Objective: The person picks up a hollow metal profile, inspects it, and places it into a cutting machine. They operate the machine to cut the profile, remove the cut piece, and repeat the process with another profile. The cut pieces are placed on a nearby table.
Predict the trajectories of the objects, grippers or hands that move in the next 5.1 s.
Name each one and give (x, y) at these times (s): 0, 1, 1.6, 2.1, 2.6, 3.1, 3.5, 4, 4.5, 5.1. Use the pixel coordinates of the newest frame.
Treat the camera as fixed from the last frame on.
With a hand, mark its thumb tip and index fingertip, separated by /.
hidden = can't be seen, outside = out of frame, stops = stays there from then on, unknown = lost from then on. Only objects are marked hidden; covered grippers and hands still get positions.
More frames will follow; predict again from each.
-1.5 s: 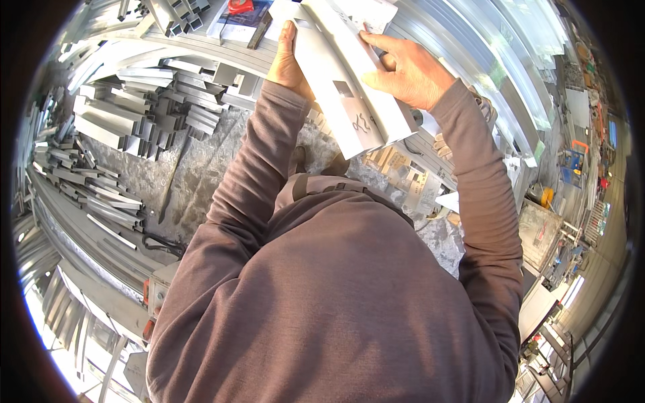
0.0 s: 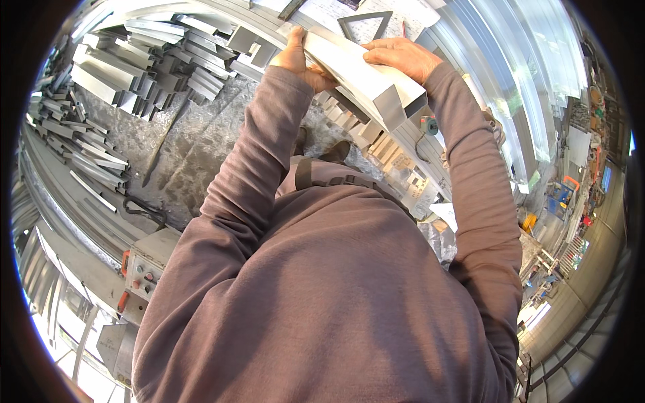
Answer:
short aluminium tube with square holes: (348, 73) (347, 71) (342, 78) (337, 87) (345, 66) (379, 80) (404, 103) (356, 28) (361, 82) (340, 82)
short aluminium tube with square holes: hidden hidden hidden hidden outside (434, 3) (456, 38) hidden hidden hidden
aluminium tube with handwritten marking: (388, 77) (384, 103) (378, 113) (369, 111) (405, 54) (465, 79) (486, 103) (424, 27) (397, 76) (375, 75)
left hand: (299, 25)/(326, 43) (313, 14)/(334, 34) (314, 19)/(334, 39) (313, 24)/(341, 44) (349, 84)/(373, 21) (378, 174)/(401, 45) (396, 202)/(426, 40) (373, 35)/(389, 9) (312, 6)/(357, 11) (287, 41)/(327, 55)
right hand: (365, 59)/(361, 58) (356, 76)/(353, 58) (347, 89)/(352, 65) (342, 108)/(356, 70) (368, 140)/(410, 94) (383, 148)/(434, 117) (387, 141)/(434, 111) (391, 131)/(438, 74) (416, 77)/(391, 45) (364, 60)/(352, 67)

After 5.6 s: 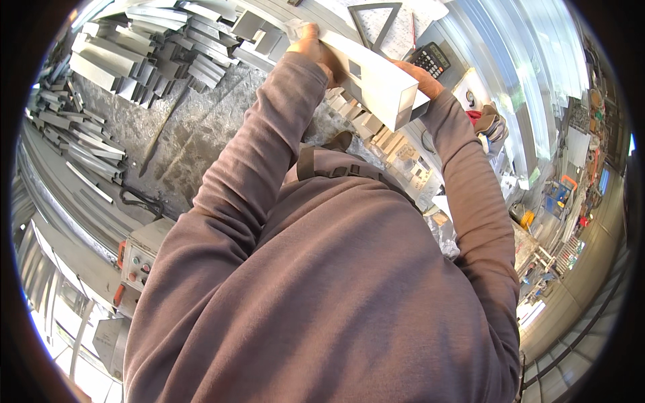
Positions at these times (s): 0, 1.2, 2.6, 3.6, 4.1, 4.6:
short aluminium tube with square holes: (361, 75) (387, 97) (412, 69) (386, 46) (387, 33) (387, 33)
short aluminium tube with square holes: hidden hidden (421, 76) (475, 145) (475, 147) (465, 158)
aluminium tube with handwritten marking: (413, 101) (401, 144) (445, 87) (482, 168) (498, 160) (491, 165)
left hand: (313, 25)/(320, 47) (380, 41)/(374, 57) (417, 25)/(437, 44) (388, 37)/(375, 30) (520, 141)/(530, 105) (505, 148)/(510, 104)
right hand: (386, 64)/(364, 63) (401, 108)/(390, 91) (443, 122)/(418, 103) (447, 205)/(456, 170) (468, 225)/(455, 183) (472, 232)/(454, 189)

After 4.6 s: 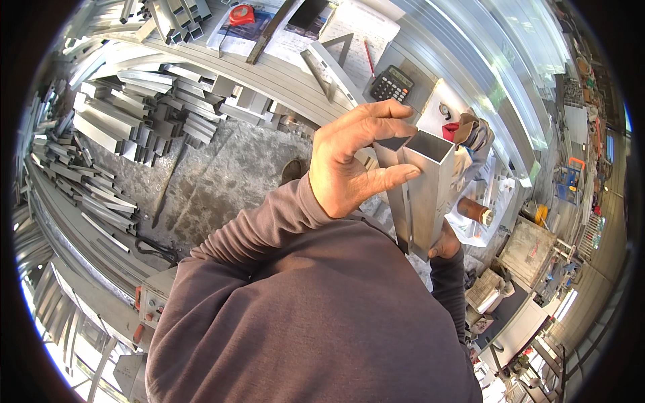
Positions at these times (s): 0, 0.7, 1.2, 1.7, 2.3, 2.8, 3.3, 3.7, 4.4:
short aluminium tube with square holes: (395, 191) (375, 198) (376, 193) (374, 173) (381, 173) (392, 182) (385, 184) (385, 181) (391, 212)
aluminium tube with handwritten marking: (427, 191) (403, 190) (400, 175) (397, 157) (402, 157) (416, 156) (409, 158) (410, 158) (413, 188)
left hand: (411, 178)/(409, 127) (381, 188)/(390, 135) (360, 173)/(365, 112) (401, 215)/(441, 213) (422, 199)/(437, 181) (437, 197)/(460, 173) (427, 202)/(451, 174) (417, 198)/(444, 173) (363, 191)/(390, 155)
right hand: (431, 260)/(411, 218) (425, 254)/(405, 214) (444, 223)/(417, 203) (441, 208)/(419, 193) (468, 224)/(460, 191) (470, 226)/(478, 204) (468, 226)/(477, 206) (470, 228)/(474, 210) (428, 244)/(468, 233)

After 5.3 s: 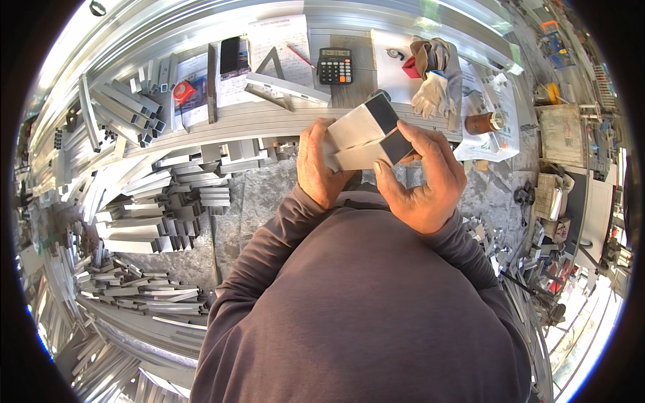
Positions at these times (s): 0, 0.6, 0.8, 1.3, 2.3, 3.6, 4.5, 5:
short aluminium tube with square holes: (365, 154) (362, 136) (363, 125) (362, 106) (338, 107) (338, 117) (352, 123) (338, 118)
aluminium tube with handwritten marking: (359, 123) (356, 104) (359, 87) (378, 63) (360, 64) (362, 69) (373, 73) (347, 69)
left hand: (351, 164)/(327, 119) (367, 165)/(339, 119) (371, 167)/(346, 116) (363, 152)/(356, 107) (346, 155)/(344, 130) (349, 164)/(348, 138) (367, 170)/(349, 119) (345, 170)/(336, 110)
right hand: (380, 162)/(403, 118) (371, 151)/(388, 97) (371, 134)/(382, 87) (362, 105)/(373, 46) (342, 113)/(356, 51) (336, 123)/(351, 70) (355, 127)/(384, 57) (340, 123)/(357, 42)

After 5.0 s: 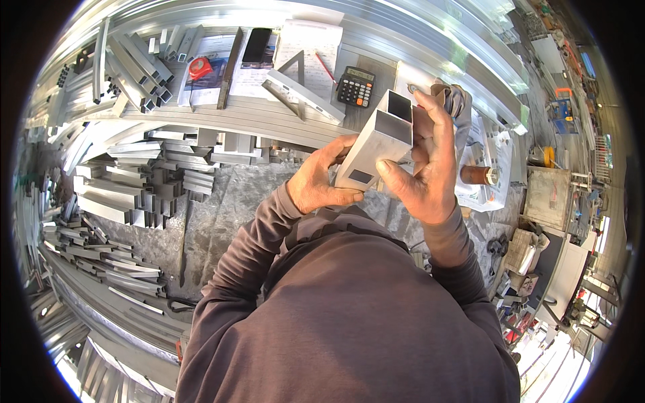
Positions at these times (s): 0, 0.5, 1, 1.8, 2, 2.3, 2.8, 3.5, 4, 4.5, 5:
short aluminium tube with square holes: (373, 151) (282, 117) (283, 128) (257, 152) (252, 159) (244, 163) (234, 194) (235, 217) (233, 216) (279, 169) (296, 127)
aluminium tube with handwritten marking: (395, 107) (341, 151) (340, 129) (320, 132) (312, 139) (299, 150) (277, 171) (266, 185) (279, 169) (291, 153) (386, 119)
left hand: (363, 201)/(364, 139) (253, 89)/(280, 82) (249, 120)/(280, 113) (219, 155)/(244, 139) (212, 161)/(233, 144) (204, 165)/(226, 145) (221, 194)/(241, 180) (225, 225)/(244, 214) (214, 222)/(228, 211) (260, 151)/(287, 141) (297, 120)/(300, 121)
right hand: (381, 160)/(418, 88) (373, 158)/(378, 115) (326, 166)/(322, 127) (303, 181)/(283, 147) (300, 182)/(283, 142) (290, 181)/(279, 140) (263, 192)/(249, 166) (255, 201)/(248, 182) (276, 201)/(261, 184) (329, 190)/(317, 190) (394, 165)/(392, 158)

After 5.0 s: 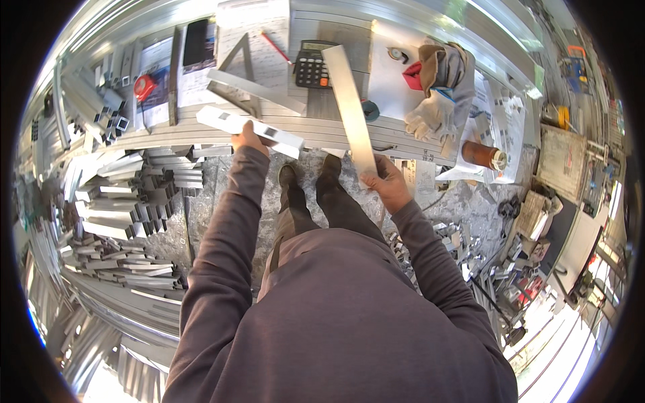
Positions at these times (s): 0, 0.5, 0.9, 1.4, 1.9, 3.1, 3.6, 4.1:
short aluminium tube with square holes: (250, 131) (255, 102) stops
aluminium tube with handwritten marking: (350, 111) (401, 115) (354, 126) (301, 124) (382, 120) (381, 291) (398, 321) (420, 328)
shiny rectangular aluminium tube: hidden (466, 125) (466, 125) (461, 119) (474, 149) (407, 318) (409, 339) (388, 365)
left hand: (249, 122)/(254, 121) (255, 109)/(253, 110) (362, 136)/(360, 131) (313, 152)/(305, 135) (379, 133)/(384, 122) (387, 298)/(402, 283) (418, 326)/(419, 311) (423, 345)/(436, 318)
right hand: (362, 174)/(362, 160) (397, 169)/(398, 156) (378, 188)/(374, 167) (442, 144)/(448, 142) (443, 195)/(443, 181) (351, 329)/(363, 307) (366, 349)/(377, 330) (398, 364)/(415, 360)

